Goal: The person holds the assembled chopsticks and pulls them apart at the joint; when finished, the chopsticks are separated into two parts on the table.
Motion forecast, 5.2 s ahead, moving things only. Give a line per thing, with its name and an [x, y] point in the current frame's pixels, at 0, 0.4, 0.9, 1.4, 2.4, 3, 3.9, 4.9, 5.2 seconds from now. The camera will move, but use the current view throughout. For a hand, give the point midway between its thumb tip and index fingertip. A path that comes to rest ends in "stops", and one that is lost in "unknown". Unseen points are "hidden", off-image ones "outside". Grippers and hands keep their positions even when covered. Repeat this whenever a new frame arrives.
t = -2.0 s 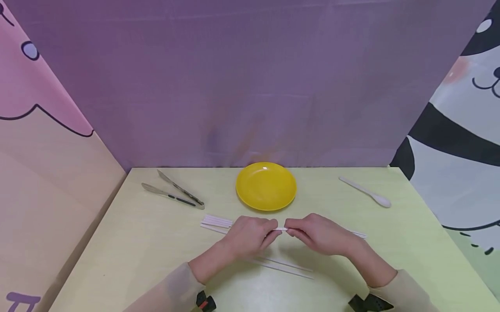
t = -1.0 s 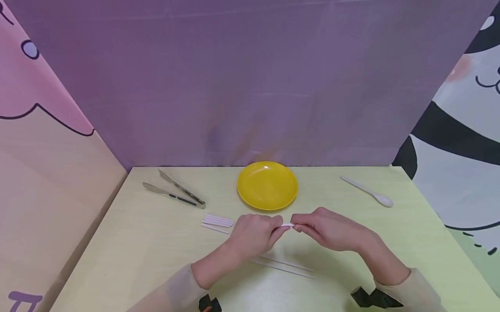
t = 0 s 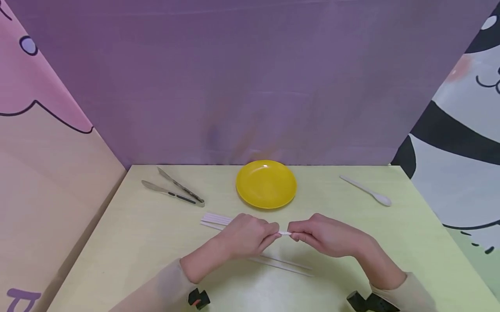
white chopstick handle half: [280, 232] [280, 228] [284, 232] [270, 221] [218, 234] [219, 233] [211, 231] stops
white chopstick tip half: [289, 233] [289, 227] [294, 230] [305, 215] [346, 240] [345, 243] hidden [351, 244] [351, 244]
white chopstick handle half: [267, 257] [267, 257] [267, 257] [267, 257] [267, 257] [267, 257] [267, 257] [270, 259] [270, 241]
white chopstick tip half: [296, 264] [296, 264] [296, 264] [296, 264] [296, 264] [296, 264] [296, 264] [285, 261] [284, 240]
left hand: [281, 233] [282, 230] [286, 232] [271, 223] [230, 231] [232, 229] [269, 239] [275, 250] [276, 237]
right hand: [305, 235] [306, 232] [310, 233] [321, 222] [356, 238] [344, 238] [315, 237] [296, 255] [296, 240]

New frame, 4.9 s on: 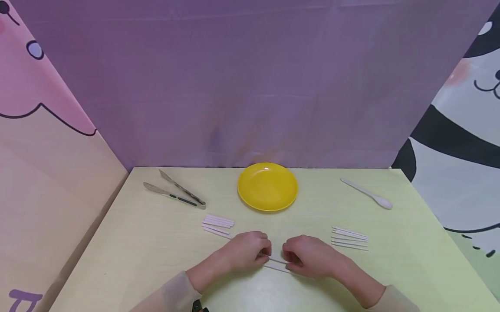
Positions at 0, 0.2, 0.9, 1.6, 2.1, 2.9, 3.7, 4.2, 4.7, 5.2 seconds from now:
white chopstick handle half: [272, 259] [271, 241] [278, 224] [285, 222] [282, 225] [281, 226] [282, 229] [280, 229] [254, 213] [225, 230]
white chopstick tip half: [286, 263] [285, 242] [285, 224] [291, 221] [290, 226] [289, 225] [290, 228] [289, 229] [323, 221] [353, 214]
left hand: [276, 252] [277, 239] [279, 226] [286, 224] [284, 227] [283, 229] [283, 232] [282, 233] [260, 218] [237, 231]
right hand: [297, 258] [298, 242] [300, 229] [307, 226] [304, 230] stops

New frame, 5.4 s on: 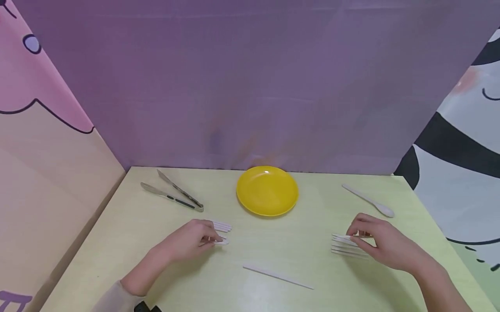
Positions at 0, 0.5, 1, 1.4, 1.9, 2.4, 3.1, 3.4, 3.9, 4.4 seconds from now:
white chopstick tip half: [348, 237] [347, 259] [344, 254] [350, 258] [360, 264] stops
white chopstick handle half: [260, 271] [260, 271] [260, 271] [260, 271] [260, 271] [263, 275] [272, 250] [278, 242] [282, 244] [282, 248]
white chopstick tip half: [296, 283] [296, 283] [296, 283] [296, 283] [296, 283] [283, 281] [283, 253] [288, 243] [292, 246] [292, 250]
left hand: [229, 239] [225, 241] [227, 236] [247, 244] [269, 261] [268, 268] [277, 251] [280, 244] [283, 247] [283, 249]
right hand: [355, 238] [351, 258] [350, 253] [332, 251] [301, 264] [297, 275] [297, 254] [302, 247] [308, 250] [309, 251]

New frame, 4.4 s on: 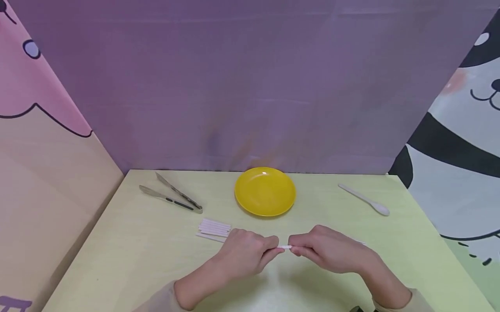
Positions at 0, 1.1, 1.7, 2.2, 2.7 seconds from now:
white chopstick handle half: [280, 247] [285, 248] [284, 254] [281, 248] [229, 223]
white chopstick tip half: [290, 247] [292, 248] [291, 254] [290, 248] [356, 203]
left hand: [281, 247] [284, 247] [282, 251] [282, 248] [234, 227]
right hand: [307, 249] [308, 251] [306, 257] [306, 253] [361, 216]

